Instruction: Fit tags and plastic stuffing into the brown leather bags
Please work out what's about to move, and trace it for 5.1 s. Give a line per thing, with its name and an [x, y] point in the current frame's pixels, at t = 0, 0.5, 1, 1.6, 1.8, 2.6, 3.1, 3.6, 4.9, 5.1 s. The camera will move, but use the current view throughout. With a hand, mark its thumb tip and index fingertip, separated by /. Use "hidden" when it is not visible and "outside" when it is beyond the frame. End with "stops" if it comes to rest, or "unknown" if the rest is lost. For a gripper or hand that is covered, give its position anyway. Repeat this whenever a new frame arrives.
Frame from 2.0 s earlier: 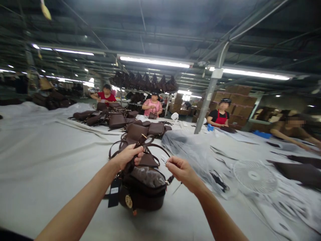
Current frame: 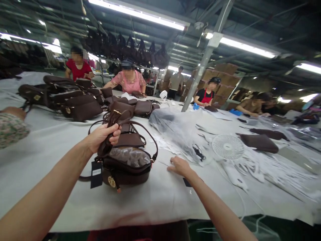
brown leather handbag with gold charm: [125, 167] [125, 169] [121, 174] [111, 174] [120, 166] [127, 151] [125, 164] [125, 169] [128, 153] [129, 151]
white paper strip: hidden hidden [164, 162] [135, 155] [139, 153] [129, 125] [131, 129] [131, 126] [134, 131] [131, 131]
left hand: [121, 127]/[120, 130] [121, 127]/[119, 130] [121, 129]/[117, 132] [118, 131]/[115, 134] [122, 139]/[125, 136] [132, 129]/[131, 117] [129, 123]/[131, 131] [129, 126]/[131, 128] [131, 135]/[133, 134] [128, 133]/[131, 134]
right hand: [169, 167]/[170, 164] [164, 163]/[166, 161] [167, 166]/[165, 163] [127, 155]/[129, 140] [127, 140]/[127, 141] [131, 124]/[130, 131] [130, 136]/[133, 135] [134, 127]/[131, 133] [131, 125]/[132, 128] [130, 130]/[130, 133]

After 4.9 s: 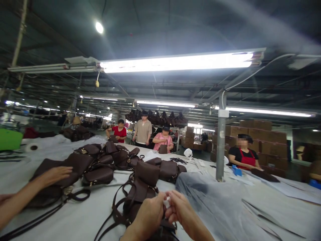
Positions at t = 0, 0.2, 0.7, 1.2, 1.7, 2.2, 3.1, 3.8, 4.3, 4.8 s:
brown leather handbag with gold charm: [161, 234] [162, 231] outside outside outside outside outside outside outside outside
white paper strip: [167, 202] [164, 201] [165, 194] [163, 188] [162, 193] [156, 185] [159, 190] [162, 222] [160, 226] outside
left hand: [164, 206]/[166, 205] [161, 203]/[163, 204] [164, 213]/[164, 207] [158, 206]/[166, 200] [163, 223]/[171, 216] [160, 213]/[163, 209] [162, 207]/[168, 190] outside unknown
right hand: [165, 194]/[165, 197] [163, 200]/[163, 203] [169, 186]/[168, 191] [166, 184]/[165, 183] [160, 180]/[160, 175] [165, 182]/[162, 174] [163, 205]/[166, 200] [164, 227]/[166, 234] [162, 238]/outside outside

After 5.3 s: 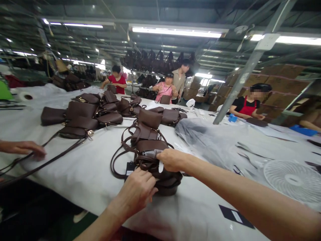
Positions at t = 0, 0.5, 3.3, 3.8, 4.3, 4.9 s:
left hand: [156, 188]/[153, 189] [173, 192]/[164, 180] [161, 193]/[163, 192] [161, 197]/[164, 196] [156, 182]/[156, 182] [160, 164]/[160, 162]
right hand: [165, 164]/[162, 165] [165, 165]/[156, 165] [160, 178]/[156, 180] unknown

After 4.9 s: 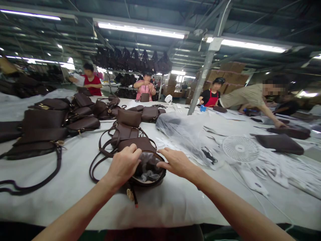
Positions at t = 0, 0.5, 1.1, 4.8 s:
left hand: [138, 160]/[138, 158] [131, 157]/[130, 159] [154, 166]/[155, 166] unknown
right hand: [158, 166]/[158, 156] [155, 151]/[157, 152] [164, 162]/[162, 160] unknown

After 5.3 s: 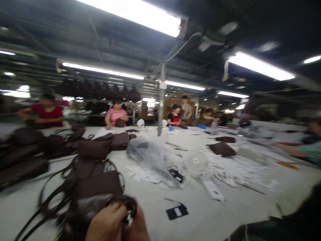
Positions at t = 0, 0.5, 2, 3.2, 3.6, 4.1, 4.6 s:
brown leather handbag with gold charm: [98, 214] outside [119, 229] [128, 226] [130, 221] [131, 223] [134, 218]
left hand: [121, 209]/[129, 207] [110, 236]/outside [109, 217]/[109, 218] outside/[129, 217] [127, 229]/[134, 210] [125, 223]/[130, 224] [135, 239]/[135, 225]
right hand: [122, 210]/[121, 201] outside/[111, 226] [147, 201]/[148, 189] [133, 224]/[138, 223] [132, 234]/[130, 229] [131, 220]/[134, 227] [137, 235]/[137, 229]

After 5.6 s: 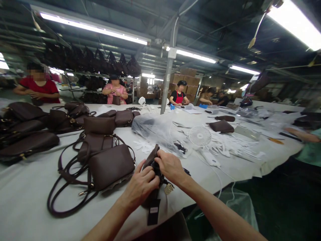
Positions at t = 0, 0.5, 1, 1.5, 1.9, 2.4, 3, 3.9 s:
brown leather handbag with gold charm: [153, 178] [152, 177] [152, 177] [154, 174] [154, 171] [152, 164] [141, 179] [143, 181]
left hand: [159, 182]/[157, 181] [159, 180]/[157, 179] [157, 179]/[158, 177] [153, 180]/[155, 172] [154, 178]/[156, 173] unknown
right hand: [157, 158]/[158, 162] [157, 161]/[157, 162] [154, 169]/[155, 168] [156, 169]/[149, 171] [160, 157]/[158, 157] [154, 153]/[152, 158] [146, 164]/[147, 170] [131, 175]/[131, 181]

